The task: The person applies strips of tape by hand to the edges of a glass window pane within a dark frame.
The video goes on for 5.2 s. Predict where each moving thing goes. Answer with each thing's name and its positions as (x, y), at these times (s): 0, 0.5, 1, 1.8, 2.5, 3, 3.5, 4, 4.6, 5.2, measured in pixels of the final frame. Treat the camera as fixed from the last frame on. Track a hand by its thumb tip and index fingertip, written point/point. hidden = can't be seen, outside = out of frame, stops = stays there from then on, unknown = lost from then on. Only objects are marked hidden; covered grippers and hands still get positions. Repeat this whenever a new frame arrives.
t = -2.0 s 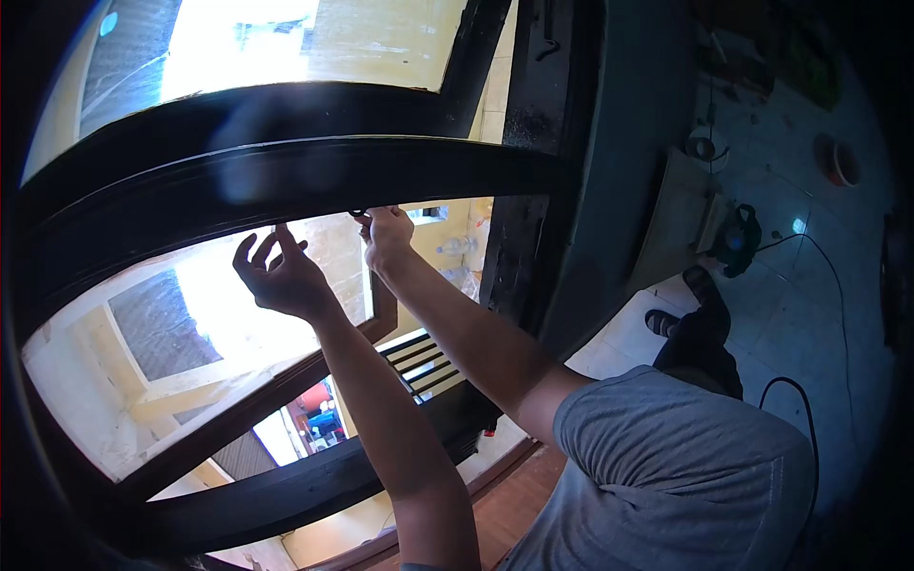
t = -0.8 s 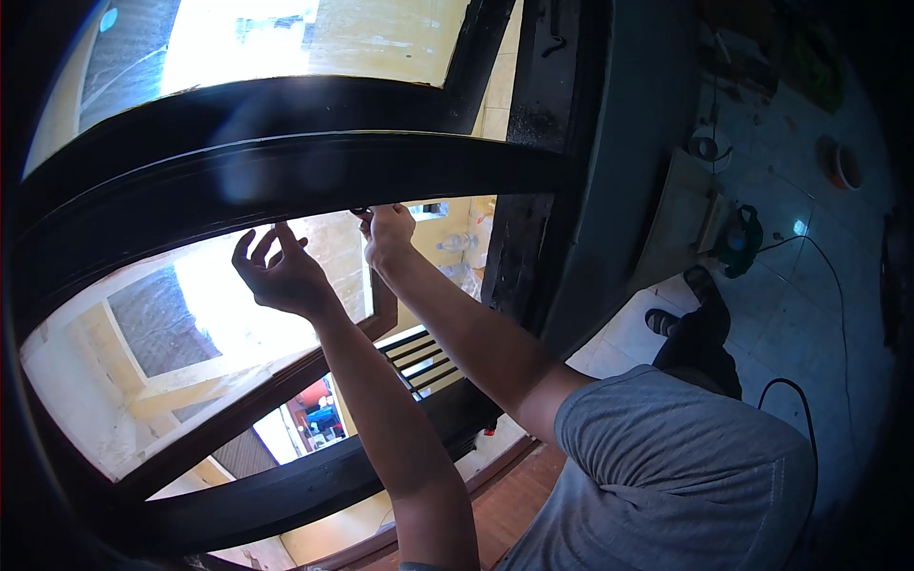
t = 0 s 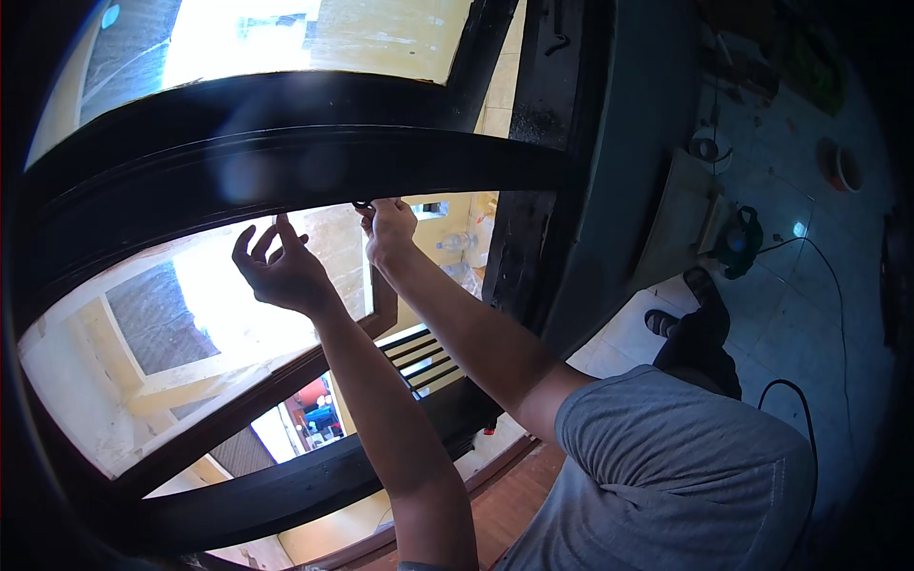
right hand: (369, 190)/(378, 190) (371, 187)/(376, 185) (372, 186)/(377, 185) (386, 175)/(378, 185) (391, 167)/(378, 182) (386, 167)/(380, 180) (387, 177)/(378, 185) stops

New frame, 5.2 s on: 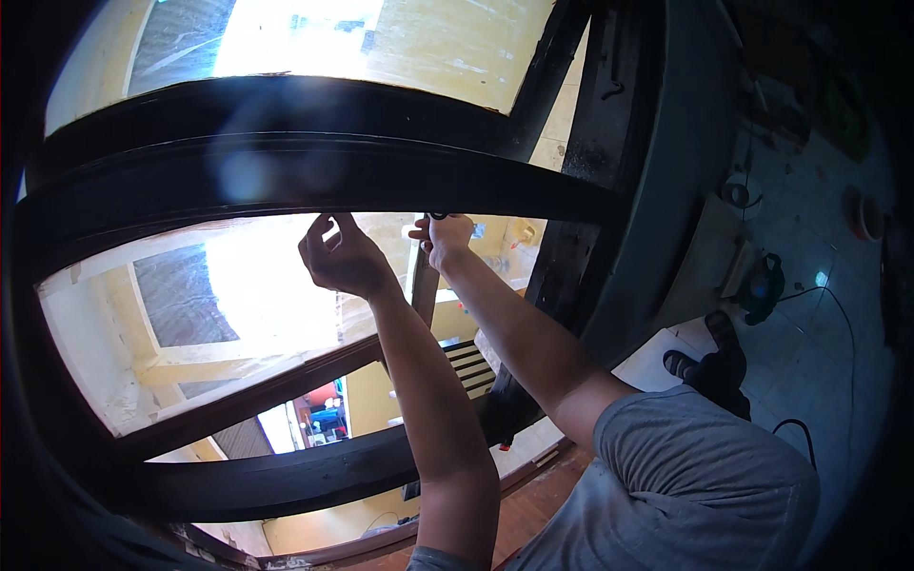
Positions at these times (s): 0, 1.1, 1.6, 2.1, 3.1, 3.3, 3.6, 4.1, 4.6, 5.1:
roll of masking tape: hidden hidden hidden hidden hidden (509, 427) (509, 427) (509, 427) (498, 446) (506, 508)
left hand: (335, 207)/(329, 215) (329, 210)/(325, 227) (329, 208)/(325, 220) (551, 393)/(519, 391) (567, 488)/(555, 490) (571, 492)/(561, 494) (538, 484)/(509, 484) (548, 420)/(495, 403) (515, 448)/(480, 438) (503, 512)/(510, 478)
right hand: (432, 198)/(429, 208) (398, 251)/(422, 198) (409, 251)/(435, 200) (360, 269)/(378, 198) (376, 284)/(356, 236) (455, 323)/(448, 316) (520, 387)/(515, 383) (568, 418)/(565, 416) (555, 460)/(551, 452) (524, 524)/(502, 508)

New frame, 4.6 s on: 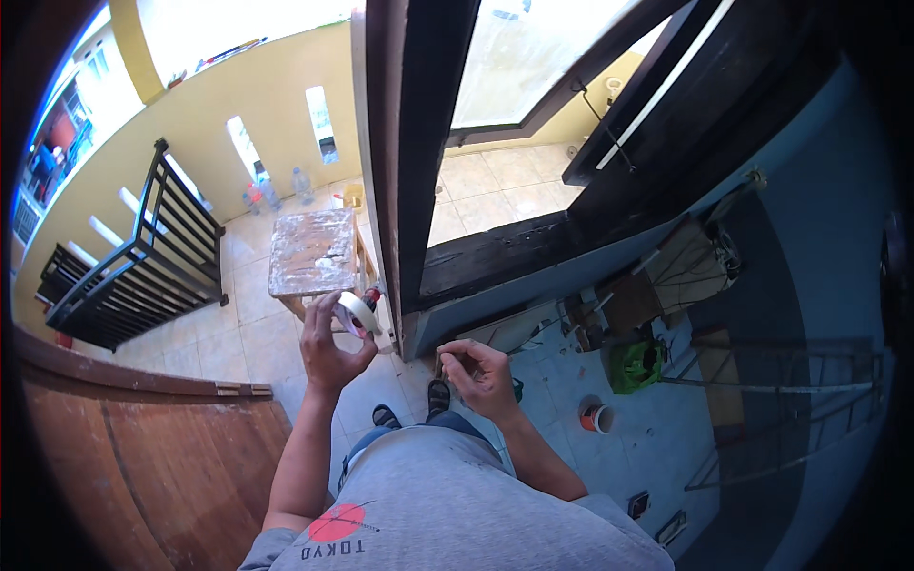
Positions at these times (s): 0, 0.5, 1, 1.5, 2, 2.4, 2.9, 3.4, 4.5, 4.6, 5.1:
roll of masking tape: (354, 315) (378, 388) (373, 423) (372, 428) (367, 428) (334, 446) (360, 435) (377, 412) (288, 403) (243, 389) (350, 326)
short strip of masking tape: hidden hidden hidden hidden (403, 411) (394, 412) (415, 405) (404, 425) (457, 388) (496, 371) (537, 384)
left hand: (359, 333)/(338, 293) (363, 395)/(373, 357) (360, 401)/(385, 401) (393, 460)/(371, 415) (370, 445)/(368, 446) (348, 432)/(356, 428) (372, 425)/(373, 422) (390, 415)/(391, 407) (298, 391)/(298, 385) (258, 371)/(259, 365) (356, 338)/(359, 324)
right hand: (444, 359)/(441, 350) (384, 423)/(399, 380) (381, 434)/(379, 411) (394, 413)/(400, 412) (425, 392)/(434, 394) (454, 371)/(458, 377) (456, 374)/(463, 379) (444, 410)/(456, 381) (479, 391)/(482, 393) (509, 378)/(512, 382) (548, 385)/(555, 365)

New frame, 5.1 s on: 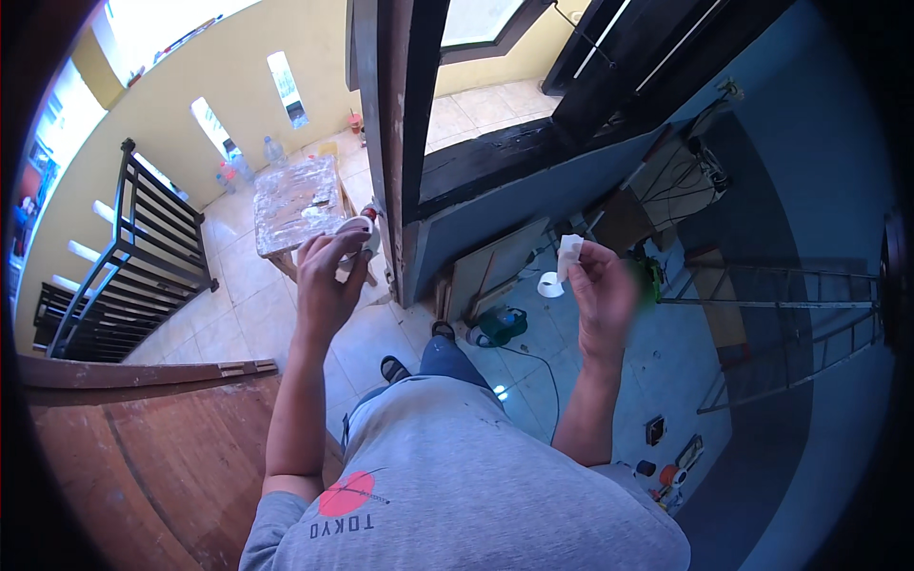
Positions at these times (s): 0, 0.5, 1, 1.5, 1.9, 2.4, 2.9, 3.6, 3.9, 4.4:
roll of masking tape: (356, 237) (365, 231) (375, 222) stops
short strip of masking tape: (561, 267) (552, 295) (532, 269) (518, 222) (536, 120) (459, 54) (409, 43) (396, 44) stops
left hand: (363, 252)/(364, 235) (378, 259)/(380, 249) (480, 305)/(469, 268) (495, 255)/(500, 246) (514, 145)/(511, 136) (446, 82)/(440, 81) (396, 61)/(391, 67) (380, 64)/(379, 73) stops
right hand: (573, 266)/(577, 246) (573, 283)/(576, 267) (552, 275)/(560, 243) (540, 211)/(549, 194) (550, 106)/(568, 85) (475, 32)/(474, 2) (429, 18)/(423, 16) (414, 23)/(409, 17) stops

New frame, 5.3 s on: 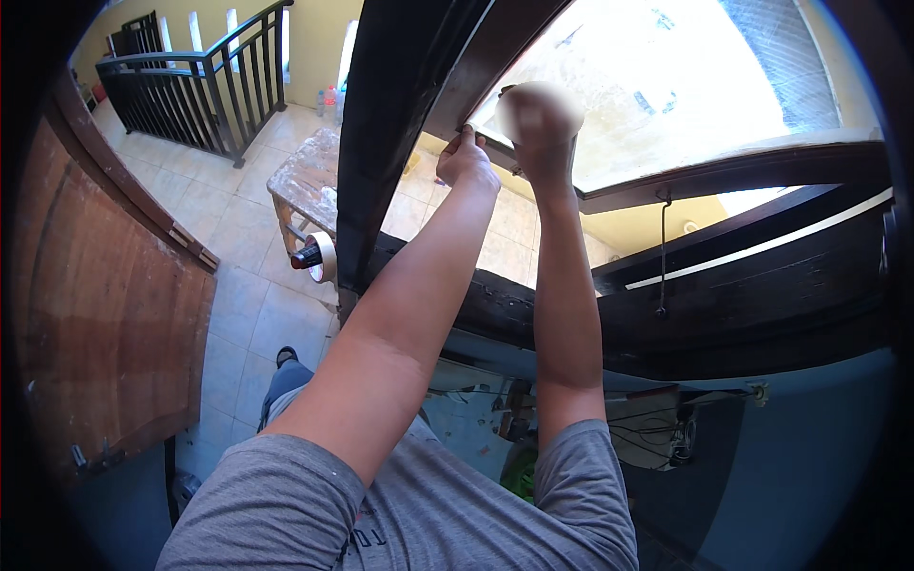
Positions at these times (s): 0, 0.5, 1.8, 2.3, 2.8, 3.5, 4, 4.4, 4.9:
left hand: (467, 125)/(463, 134) (466, 129)/(463, 137) (476, 127)/(490, 129) (472, 132)/(483, 131) stops

